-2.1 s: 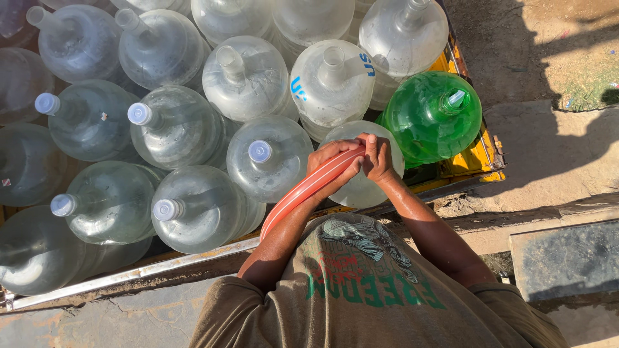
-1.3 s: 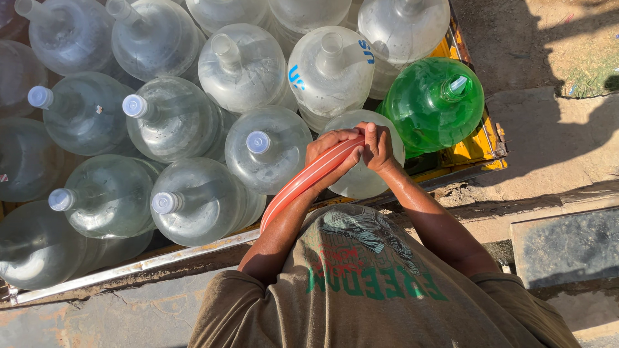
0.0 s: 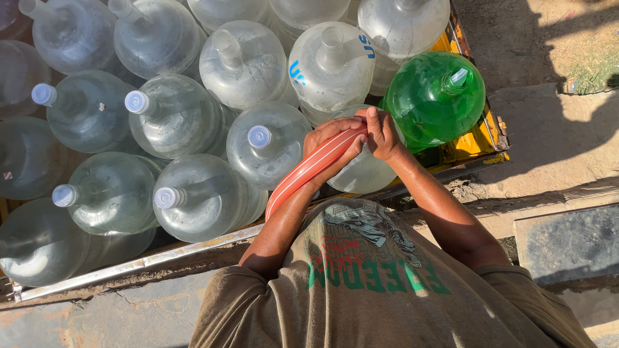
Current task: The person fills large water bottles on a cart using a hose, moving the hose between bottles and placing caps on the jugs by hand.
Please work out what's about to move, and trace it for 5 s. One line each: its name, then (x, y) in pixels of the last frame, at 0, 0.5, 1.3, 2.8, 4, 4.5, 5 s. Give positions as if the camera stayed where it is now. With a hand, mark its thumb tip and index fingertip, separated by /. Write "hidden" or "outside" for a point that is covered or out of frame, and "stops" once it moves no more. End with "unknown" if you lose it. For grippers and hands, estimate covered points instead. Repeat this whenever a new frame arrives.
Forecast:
red hose with white stripes: (310, 164) (309, 163) (310, 160) (308, 161) (276, 61) (276, 84) (278, 91)
left hand: (365, 139)/(359, 124) (365, 138)/(359, 124) (365, 136)/(360, 121) (364, 135)/(359, 119) (348, 15)/(339, 2) (334, 42)/(320, 35) outside
right hand: (371, 109)/(357, 124) (373, 109)/(357, 127) (374, 106)/(358, 125) (374, 104)/(359, 128) outside/(347, 18) outside/(316, 31) (316, 13)/(314, 41)

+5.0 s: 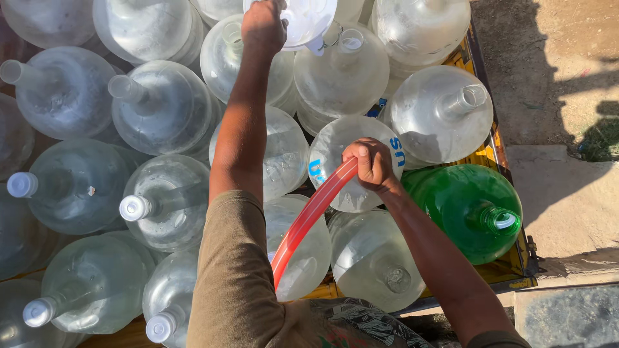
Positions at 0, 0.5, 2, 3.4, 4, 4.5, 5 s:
red hose with white stripes: (306, 218) (303, 226) (293, 218) (292, 210) (293, 209) (295, 210) (291, 217)
left hand: (286, 14)/(280, 5) (292, 28)/(281, 23) (420, 276)/(414, 246) (371, 171)/(359, 155) (373, 171)/(355, 156) (370, 178)/(355, 160) (373, 183)/(355, 168)
right hand: (358, 145)/(348, 158) (359, 146)/(350, 163) (358, 136)/(348, 148) (395, 133)/(366, 152) (400, 132)/(366, 153) (398, 131)/(364, 156) (406, 139)/(359, 157)

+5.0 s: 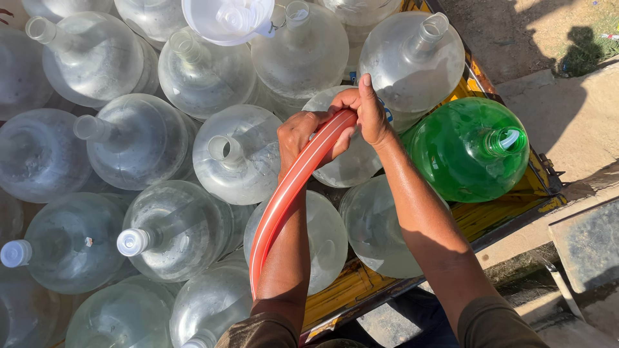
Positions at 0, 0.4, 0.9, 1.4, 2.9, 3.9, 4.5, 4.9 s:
red hose with white stripes: (288, 189) (285, 191) (280, 206) stops
right hand: (370, 78)/(336, 116) (349, 94)/(332, 117) (355, 102)/(335, 121) (351, 102)/(331, 120) (347, 106)/(330, 121) stops

